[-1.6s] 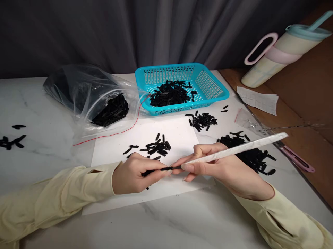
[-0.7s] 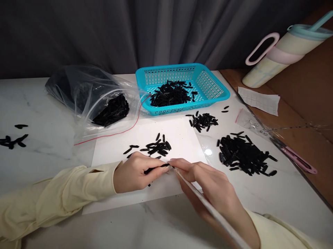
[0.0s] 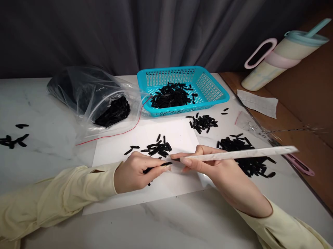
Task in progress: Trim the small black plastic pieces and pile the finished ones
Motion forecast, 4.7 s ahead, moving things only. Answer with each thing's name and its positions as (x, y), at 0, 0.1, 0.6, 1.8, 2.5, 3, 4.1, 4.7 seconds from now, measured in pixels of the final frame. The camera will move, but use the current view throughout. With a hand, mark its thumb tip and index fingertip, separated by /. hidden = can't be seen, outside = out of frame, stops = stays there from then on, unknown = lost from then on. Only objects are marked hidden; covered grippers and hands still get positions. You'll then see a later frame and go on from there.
white craft knife: (235, 154) (230, 153) (228, 152) (220, 151) (224, 150) (245, 187) (184, 172) (184, 172)
handful of black plastic pieces: (147, 170) (147, 170) (147, 172) (148, 177) (148, 178) (148, 177) hidden (151, 119)
small black plastic piece: (166, 164) (167, 164) (167, 165) (167, 170) (168, 171) (167, 170) hidden hidden
left hand: (167, 167)/(167, 175) (167, 167)/(165, 177) (167, 168)/(163, 179) (167, 173)/(170, 178) (166, 174)/(174, 175) (166, 172)/(163, 184) (164, 101)/(158, 112) (172, 117)/(169, 129)
right hand: (182, 158)/(195, 170) (182, 159)/(193, 171) (183, 161)/(194, 173) (185, 166)/(202, 173) (183, 167)/(199, 173) (183, 172)/(197, 184) (190, 143)/(181, 136) (179, 138)/(179, 139)

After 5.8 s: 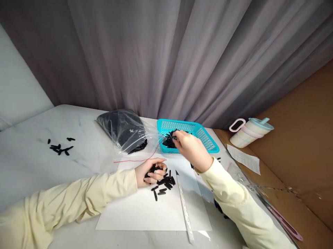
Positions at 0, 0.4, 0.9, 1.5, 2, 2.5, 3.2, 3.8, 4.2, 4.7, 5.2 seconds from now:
handful of black plastic pieces: (153, 171) (151, 179) (156, 182) (160, 183) (160, 182) stops
small black plastic piece: hidden hidden (173, 181) (177, 191) (178, 189) (179, 189) (179, 189) (179, 189) (178, 189) (177, 189) (177, 193)
left hand: (167, 159)/(162, 167) (169, 169)/(161, 173) (175, 175)/(170, 184) (177, 189)/(174, 190) (176, 186)/(174, 190) (176, 187)/(173, 191) (176, 189)/(173, 191) (178, 189)/(173, 192) (176, 190)/(172, 191) (176, 192)/(172, 191) (175, 193)/(171, 193)
right hand: (176, 140)/(174, 141) (157, 172)/(158, 174) (174, 184)/(175, 185) (181, 193)/(178, 188) (183, 189)/(180, 186) (183, 188)/(181, 187) (184, 189)/(181, 186) (184, 188)/(181, 187) (183, 189)/(181, 187) (181, 191)/(180, 192) (180, 192)/(180, 197)

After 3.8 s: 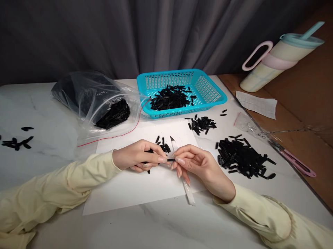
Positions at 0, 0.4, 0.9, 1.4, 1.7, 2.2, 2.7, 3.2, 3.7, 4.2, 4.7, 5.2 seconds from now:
handful of black plastic pieces: (148, 156) (149, 155) (149, 154) (149, 155) (149, 155) (149, 155) (149, 156) (143, 161) (145, 158) (143, 163) (142, 160) (142, 159)
small black plastic piece: hidden hidden hidden hidden hidden hidden hidden hidden hidden hidden (157, 159) (179, 137)
left hand: (169, 161)/(165, 163) (167, 162)/(165, 163) (168, 164)/(164, 162) (166, 166)/(163, 165) (166, 165)/(164, 166) (166, 168)/(163, 166) (166, 167)/(163, 167) (165, 161)/(170, 163) (165, 149)/(164, 162) (167, 146)/(159, 160) (163, 153)/(167, 153) (163, 146)/(161, 157)
right hand: (178, 159)/(174, 156) (177, 160)/(174, 156) (174, 162)/(174, 162) (173, 164)/(174, 168) (174, 163)/(176, 169) (174, 164)/(178, 170) (175, 165)/(179, 171) (228, 151)/(227, 157) (224, 164)/(219, 161) (156, 161)/(160, 167) (161, 156)/(167, 155) (180, 142)/(176, 132)

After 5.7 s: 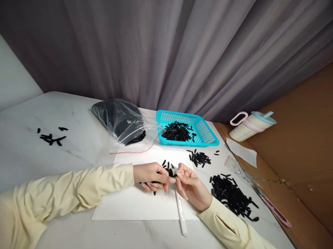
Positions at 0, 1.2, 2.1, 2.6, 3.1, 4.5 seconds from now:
handful of black plastic pieces: (153, 182) (158, 177) stops
left hand: (175, 182)/(166, 191) (174, 169)/(164, 182) (174, 169)/(162, 181) (173, 167)/(161, 179) (173, 166)/(160, 179) (174, 167)/(163, 182)
right hand: (177, 173)/(180, 176) (176, 176)/(174, 178) (177, 173)/(175, 183) (176, 172)/(176, 183) (176, 173)/(175, 182) (175, 175)/(172, 182)

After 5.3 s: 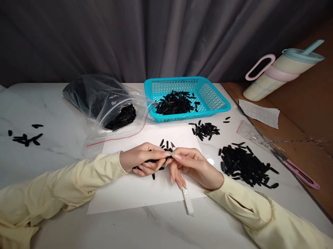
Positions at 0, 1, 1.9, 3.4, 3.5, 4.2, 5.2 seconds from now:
handful of black plastic pieces: (151, 162) (147, 157) (145, 161) (154, 169) stops
small black plastic piece: (171, 156) (172, 146) hidden hidden hidden hidden hidden
small black plastic piece: hidden hidden hidden (176, 159) (173, 159) (173, 163) (173, 165)
left hand: (171, 152)/(157, 166) (167, 141)/(159, 162) (163, 131)/(151, 156) (176, 161)/(155, 173) (176, 158)/(156, 173) (176, 158)/(160, 171) (175, 160)/(161, 169)
right hand: (174, 154)/(169, 164) (180, 150)/(178, 152) (154, 155)/(145, 158) (177, 161)/(181, 161) (176, 161)/(176, 162) (174, 166)/(176, 165) (180, 166)/(177, 164)

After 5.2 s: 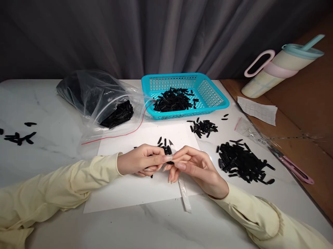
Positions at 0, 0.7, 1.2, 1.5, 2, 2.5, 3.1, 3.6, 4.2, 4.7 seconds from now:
handful of black plastic pieces: (150, 167) (150, 167) (150, 167) (149, 165) (151, 163) (149, 162) stops
small black plastic piece: (170, 163) (170, 163) (169, 163) (172, 160) (271, 164) (262, 164) hidden hidden hidden hidden
left hand: (173, 158)/(158, 167) (173, 157)/(157, 167) (172, 158)/(156, 167) (172, 155)/(158, 166) (171, 151)/(157, 167) (169, 145)/(157, 166) (165, 139)/(169, 157) (166, 141)/(172, 154) (167, 141)/(153, 164) (169, 142)/(149, 163)
right hand: (177, 163)/(174, 161) (176, 163)/(175, 161) (174, 163)/(174, 162) (180, 160)/(179, 160) (285, 173)/(277, 164) (272, 169)/(264, 160) (167, 169)/(163, 161) (163, 159)/(165, 167) (167, 155)/(169, 153) (171, 156)/(159, 156)

